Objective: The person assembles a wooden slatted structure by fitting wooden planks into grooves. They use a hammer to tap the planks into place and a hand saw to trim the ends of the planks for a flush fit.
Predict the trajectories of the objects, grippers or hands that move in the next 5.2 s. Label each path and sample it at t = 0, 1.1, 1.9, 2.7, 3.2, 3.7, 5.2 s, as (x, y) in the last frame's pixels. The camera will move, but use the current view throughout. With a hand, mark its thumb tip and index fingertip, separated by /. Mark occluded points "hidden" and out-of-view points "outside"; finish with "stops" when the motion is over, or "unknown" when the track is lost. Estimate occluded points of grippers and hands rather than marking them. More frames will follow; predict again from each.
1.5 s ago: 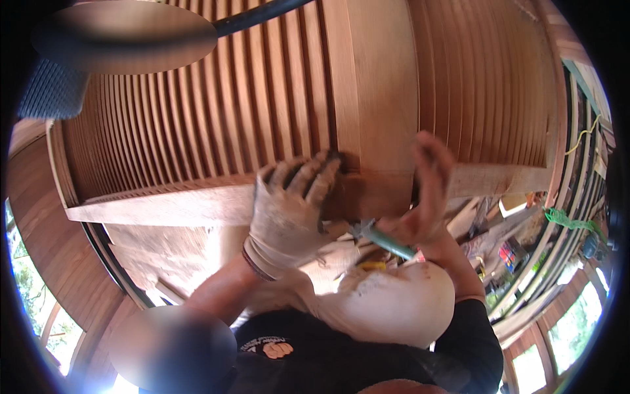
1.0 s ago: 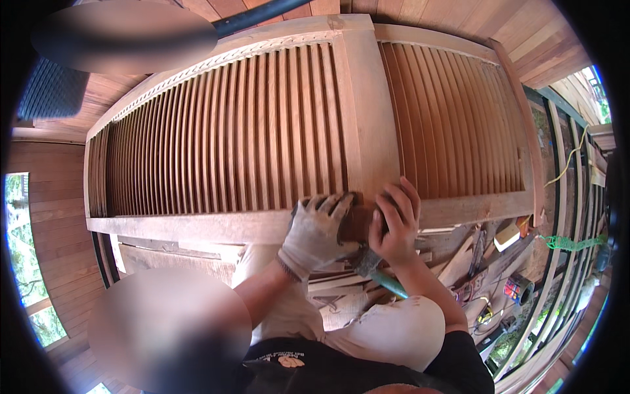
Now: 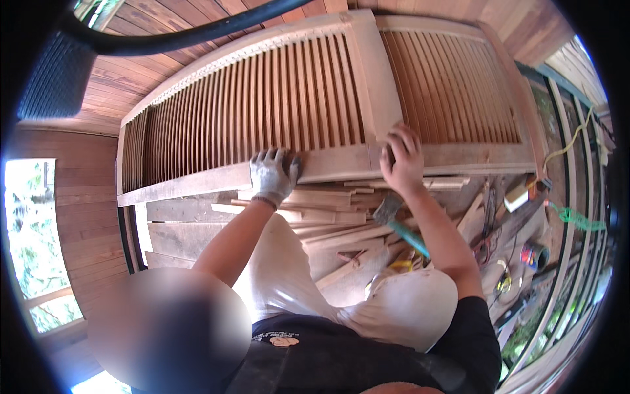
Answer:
hatchet with green handle: (404, 230) (404, 230) (388, 226) (452, 196) (422, 194) (413, 225) (417, 175)
left hand: (293, 163)/(286, 151) (289, 178)/(279, 141) (271, 187)/(262, 156) (337, 183)/(334, 147) (342, 180)/(336, 142) (362, 178)/(357, 139) (360, 184)/(356, 128)
right hand: (387, 151)/(389, 139) (423, 328)/(428, 323) (392, 255)/(399, 244) (442, 212)/(450, 209) (418, 218)/(428, 208) (419, 231)/(423, 221) (414, 191)/(421, 179)

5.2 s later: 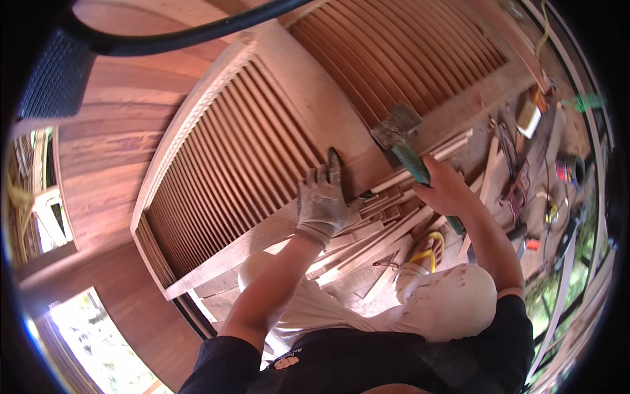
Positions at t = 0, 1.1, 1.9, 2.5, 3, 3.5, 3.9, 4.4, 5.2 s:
hatchet with green handle: (411, 162) (220, 94) (242, 88) (272, 77) (404, 158) (387, 149) (388, 149) (391, 148) (390, 139)
left hand: (357, 200)/(322, 148) (361, 200)/(333, 149) (359, 198)/(333, 156) (363, 197)/(333, 149) (357, 201)/(329, 149) (344, 163)/(315, 132) (325, 84)/(316, 106) (322, 92)/(306, 69) (329, 126)/(360, 107)
right hand: (415, 182)/(418, 162) (278, 101)/(281, 99) (274, 96)/(278, 70) (323, 82)/(323, 74) (415, 179)/(416, 166) (430, 155)/(428, 138) stops

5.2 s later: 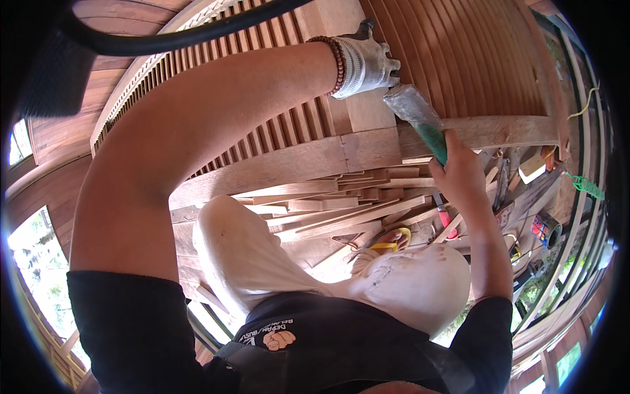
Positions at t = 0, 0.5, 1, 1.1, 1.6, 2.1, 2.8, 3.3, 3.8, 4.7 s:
hatchet with green handle: (429, 135) (429, 140) (426, 165) (423, 161) (465, 128) (479, 126) (473, 119) stops
left hand: (342, 82)/(383, 76) (333, 87)/(383, 78) (332, 82)/(386, 73) (334, 82)/(387, 73) (332, 89)/(324, 64) (337, 92)/(323, 93) (335, 96)/(324, 96) (330, 93)/(325, 87) (340, 87)/(338, 89) (344, 92)/(344, 91)
right hand: (433, 159)/(444, 139) (432, 166)/(441, 149) (440, 183)/(447, 167) (441, 183)/(449, 164) (464, 142)/(472, 136) (422, 95)/(432, 67) (333, 62)/(367, 19) (329, 53)/(367, 16) (333, 50)/(374, 16) (334, 50)/(378, 16)

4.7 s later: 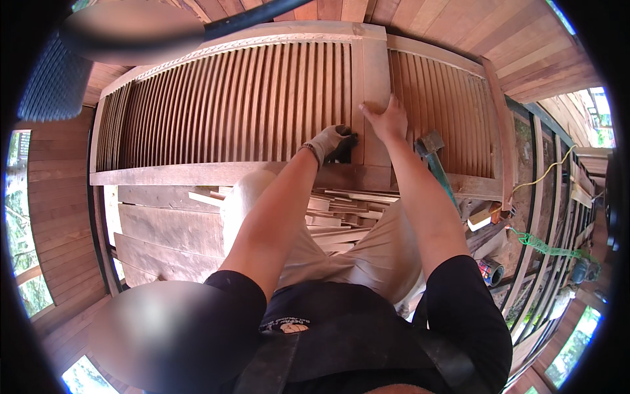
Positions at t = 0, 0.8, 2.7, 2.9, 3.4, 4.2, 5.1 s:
left hand: (359, 139)/(357, 138) (362, 137)/(362, 133) (352, 197)/(342, 158) (353, 196)/(343, 158) (357, 194)/(345, 152) (384, 170)/(383, 134) (379, 168)/(379, 135)
right hand: (361, 108)/(396, 93) (364, 109)/(397, 95) (373, 200)/(391, 187) (373, 197)/(391, 187) (372, 196)/(389, 182) (430, 159)/(444, 154) (419, 177)/(434, 165)

